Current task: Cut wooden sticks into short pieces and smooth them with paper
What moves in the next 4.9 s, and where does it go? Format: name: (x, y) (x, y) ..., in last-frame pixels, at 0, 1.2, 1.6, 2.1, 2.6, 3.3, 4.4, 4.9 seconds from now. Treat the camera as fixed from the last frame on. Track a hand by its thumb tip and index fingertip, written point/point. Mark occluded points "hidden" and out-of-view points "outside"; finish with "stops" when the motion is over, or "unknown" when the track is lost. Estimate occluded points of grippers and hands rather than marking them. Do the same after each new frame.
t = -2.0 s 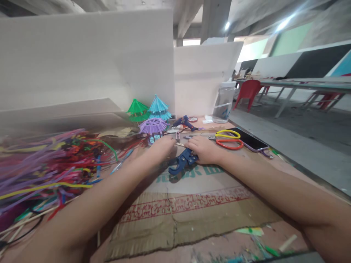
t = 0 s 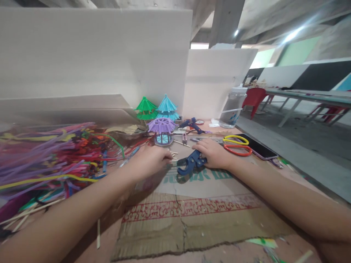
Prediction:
dark blue cutting pliers: (194, 161) (193, 162) (193, 161) (204, 140) (195, 146) (195, 141) (201, 132) (203, 131)
thin wooden stick: hidden (184, 146) (187, 133) (192, 136) (183, 146) (181, 156) (181, 149) (175, 122)
left hand: (170, 161)/(171, 162) (176, 155)/(172, 161) (179, 145)/(175, 154) (176, 141)/(173, 152) (180, 155)/(181, 158) (189, 161)/(182, 164) (172, 150)/(173, 151) (166, 133)/(169, 138)
right hand: (200, 158)/(192, 150) (200, 158)/(192, 150) (200, 158)/(192, 149) (208, 143)/(202, 127) (201, 150)/(193, 134) (186, 163)/(187, 158) (193, 154)/(192, 149) (204, 140)/(201, 126)

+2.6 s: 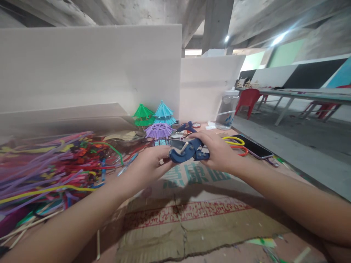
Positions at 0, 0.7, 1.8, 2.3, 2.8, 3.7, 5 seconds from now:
dark blue cutting pliers: (192, 150) (191, 144) (196, 136) (198, 134) (193, 151) (200, 158) (197, 154)
thin wooden stick: (180, 150) (178, 160) (179, 153) (170, 127) (196, 156) (210, 169) (185, 197)
left hand: (177, 159)/(178, 162) (186, 165)/(179, 168) (170, 155)/(171, 155) (162, 139)/(166, 143) (168, 160)/(173, 167) (171, 170)/(179, 180) (169, 161)/(171, 169)
right hand: (198, 153)/(189, 138) (184, 166)/(185, 162) (190, 158)/(189, 152) (200, 143)/(197, 130) (203, 151)/(193, 136) (203, 150)/(198, 136) (204, 150)/(200, 147)

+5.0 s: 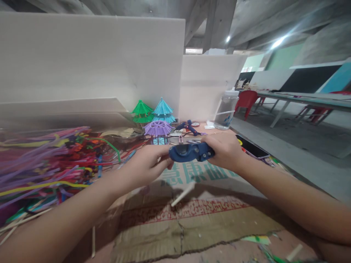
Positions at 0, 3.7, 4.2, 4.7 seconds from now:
right hand: (203, 149)/(199, 145) outside (208, 162)/(194, 140) (202, 162)/(192, 143)

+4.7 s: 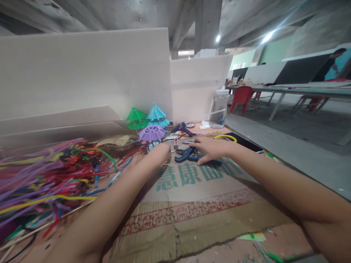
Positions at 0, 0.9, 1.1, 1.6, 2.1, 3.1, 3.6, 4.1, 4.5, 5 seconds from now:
dark blue cutting pliers: (190, 155) (199, 157) (198, 155) (197, 137) (194, 136) (192, 151) (194, 155) stops
thin wooden stick: hidden (173, 135) (169, 129) (166, 122) (183, 129) (206, 158) (212, 162) (212, 164) stops
left hand: (172, 156)/(171, 150) (175, 146)/(180, 144) (174, 144)/(176, 137) (167, 137)/(173, 139) (165, 139)/(170, 146) (167, 154)/(178, 163) (172, 157)/(177, 169) (173, 161)/(180, 169) (172, 159)/(178, 171) (172, 161)/(182, 171)
right hand: (198, 163)/(187, 145) (206, 167)/(191, 146) (205, 162)/(188, 147) (201, 143)/(191, 131) (199, 137)/(193, 125) (197, 147)/(191, 134) (197, 149)/(193, 135) (201, 146)/(195, 136) (202, 146)/(195, 137) (200, 156)/(195, 141)

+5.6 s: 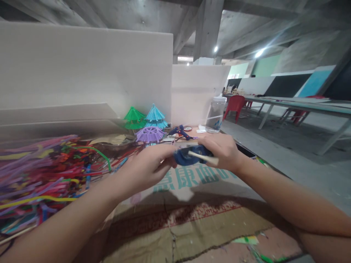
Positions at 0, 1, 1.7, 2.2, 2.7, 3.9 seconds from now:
thin wooden stick: (203, 157) (144, 262) outside hidden hidden hidden
left hand: (170, 159)/(179, 165) (162, 145)/(164, 142) (153, 137)/(158, 132) (177, 148)/(175, 151) (117, 137)/(117, 133) (109, 145)/(107, 139)
right hand: (201, 151)/(194, 145) (190, 164)/(189, 152) outside (174, 158)/(182, 153) (176, 148)/(172, 150) (177, 144)/(173, 145)

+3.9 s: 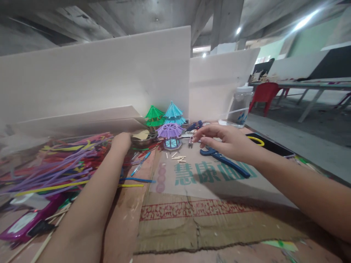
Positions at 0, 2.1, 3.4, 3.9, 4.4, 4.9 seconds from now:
dark blue cutting pliers: (219, 156) hidden (199, 131) (184, 124) (176, 117) (190, 129)
yellow sandpaper sheet: (140, 135) (201, 171) stops
left hand: (135, 141)/(133, 136) (184, 179)/(187, 181) (213, 136)/(206, 131) (193, 116)/(193, 130) (193, 118)/(185, 119) (207, 128)/(207, 133)

